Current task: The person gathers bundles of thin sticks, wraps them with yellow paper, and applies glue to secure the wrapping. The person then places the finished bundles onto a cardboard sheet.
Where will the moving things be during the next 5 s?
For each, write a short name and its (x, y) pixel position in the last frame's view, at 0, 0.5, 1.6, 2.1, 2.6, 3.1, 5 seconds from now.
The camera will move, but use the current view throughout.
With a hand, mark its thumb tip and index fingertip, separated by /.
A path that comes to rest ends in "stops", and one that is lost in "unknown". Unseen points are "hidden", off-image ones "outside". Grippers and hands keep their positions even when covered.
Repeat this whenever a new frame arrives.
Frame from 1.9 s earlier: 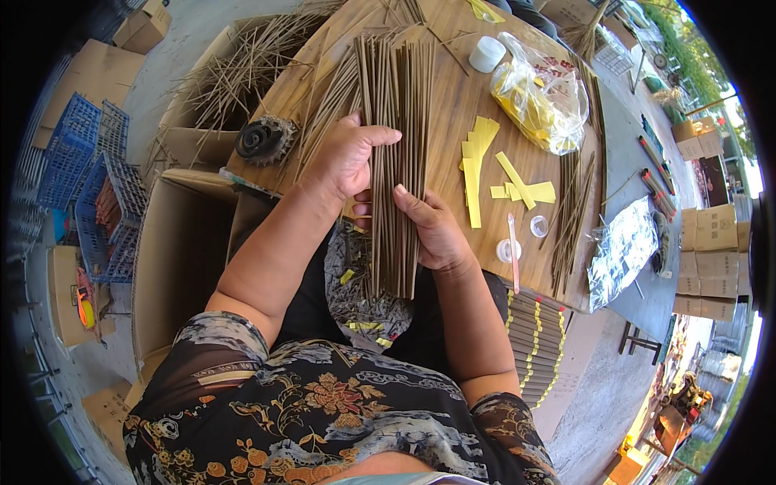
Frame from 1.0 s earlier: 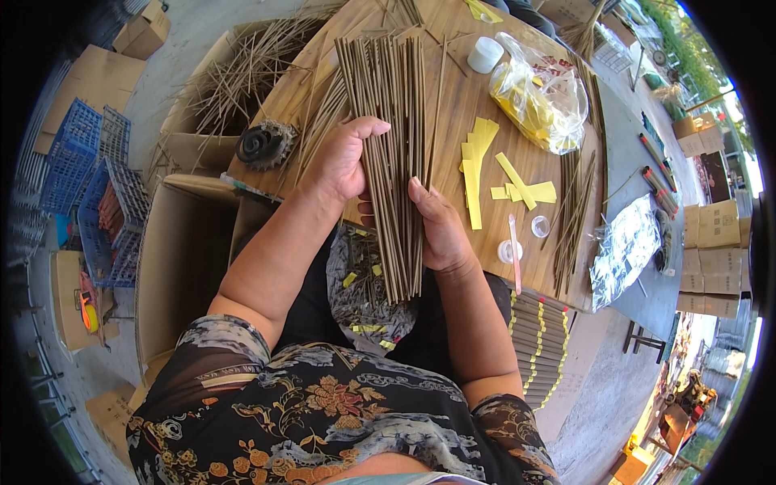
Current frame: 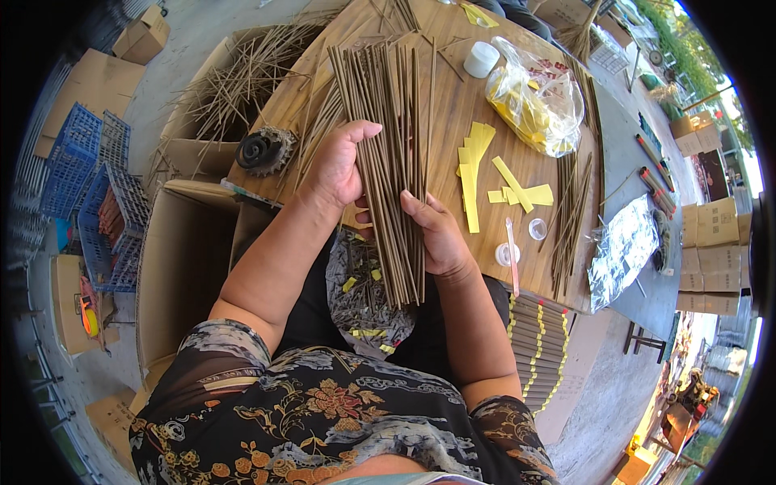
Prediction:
bundle of thin brown sticks: (392, 172) (391, 172) (387, 138) (388, 168) (388, 169) (389, 171) (382, 151)
left hand: (374, 126)/(392, 124) (368, 127)/(388, 123) (414, 146)/(407, 133) (388, 127)/(402, 119) (370, 128)/(405, 117) (377, 126)/(402, 118) (398, 120)/(415, 94)
right hand: (409, 190)/(376, 192) (392, 207)/(381, 189) (395, 219)/(419, 169) (408, 194)/(385, 200) (420, 185)/(382, 194) (417, 186)/(380, 195) (371, 231)/(377, 206)

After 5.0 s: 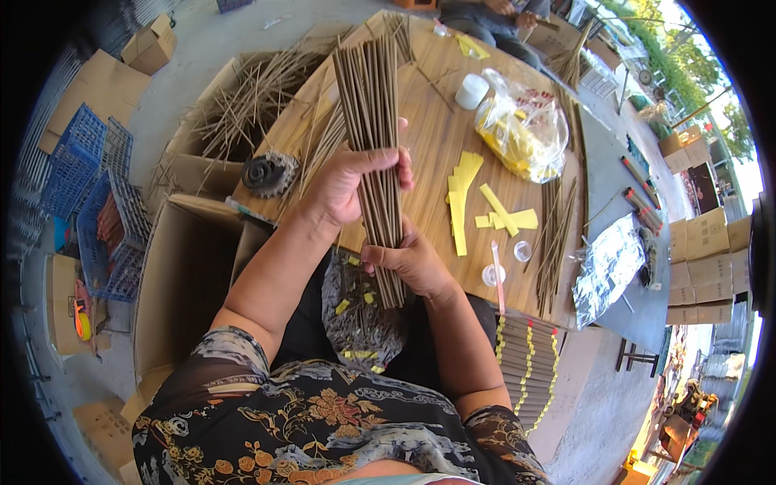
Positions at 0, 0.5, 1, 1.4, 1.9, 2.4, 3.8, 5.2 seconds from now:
bundle of thin brown sticks: (378, 177) (408, 115) (406, 113) (408, 118) (411, 143) (410, 152) (383, 130) (356, 217)
left hand: (393, 150)/(408, 126) (442, 143)/(440, 107) (445, 149)/(442, 110) (463, 140)/(452, 98) (462, 133)/(451, 124) (474, 138)/(466, 127) (432, 108)/(418, 106) (370, 184)/(371, 178)
right hand: (367, 250)/(372, 227) (378, 177)/(412, 129) (379, 179)/(406, 142) (373, 188)/(385, 156) (487, 154)/(502, 108) (469, 82)/(480, 72) (446, 243)/(457, 219) (355, 275)/(359, 272)

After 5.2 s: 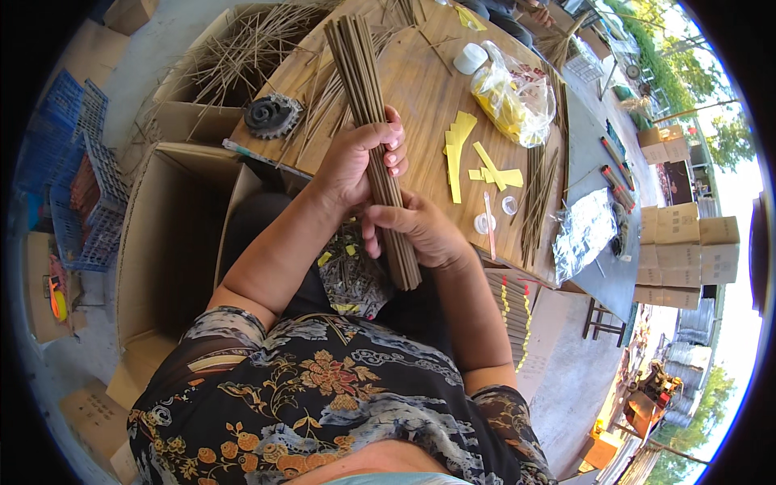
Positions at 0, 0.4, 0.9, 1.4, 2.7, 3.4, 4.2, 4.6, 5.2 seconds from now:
bundle of thin brown sticks: (377, 155) (368, 162) (376, 158) (372, 157) (342, 155) (320, 146) (435, 74) (449, 86) (390, 97)
small bunch of thin brown sticks: hidden hidden hidden hidden (355, 94) (362, 77) hidden hidden hidden
left hand: (394, 125)/(393, 120) (374, 118)/(382, 123) (371, 118)/(388, 122) (364, 115)/(381, 114) (331, 98)/(338, 107) (315, 94)/(314, 102) (481, 106)/(473, 106) (486, 115)/(479, 109) (420, 84)/(416, 88)
right hand: (373, 210)/(372, 210) (376, 193)/(369, 209) (388, 183)/(389, 191) (391, 178)/(390, 188) (366, 170)/(370, 172) (348, 116)/(364, 111) (399, 143)/(420, 115) (407, 137)/(425, 119) (379, 167)/(389, 174)

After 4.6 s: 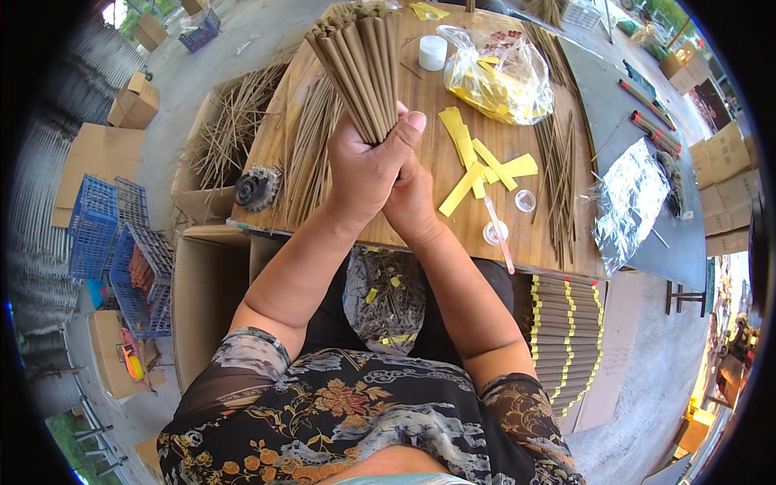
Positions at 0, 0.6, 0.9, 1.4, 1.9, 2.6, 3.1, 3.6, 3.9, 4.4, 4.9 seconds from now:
bundle of thin brown sticks: (371, 103) (321, 142) (333, 187) (337, 193) (335, 200) (335, 206) (332, 209) (337, 200) (341, 192) (367, 178) (380, 173)
left hand: (410, 117)/(400, 115) (334, 118)/(337, 123) (320, 124)/(325, 140) (326, 130)/(326, 147) (315, 131)/(318, 152) (313, 128)/(318, 150) (315, 125)/(319, 147) (296, 125)/(330, 133) (306, 130)/(340, 125) (263, 127)/(252, 115) (370, 193)/(372, 166)
right hand: (365, 170)/(377, 144) (344, 212)/(361, 214) (333, 228)/(347, 232) (333, 226)/(343, 229) (329, 234)/(342, 242) (331, 232)/(340, 239) (326, 236)/(340, 241) (331, 231)/(344, 237) (333, 225)/(341, 228) (362, 184)/(371, 207) (389, 161)/(371, 200)

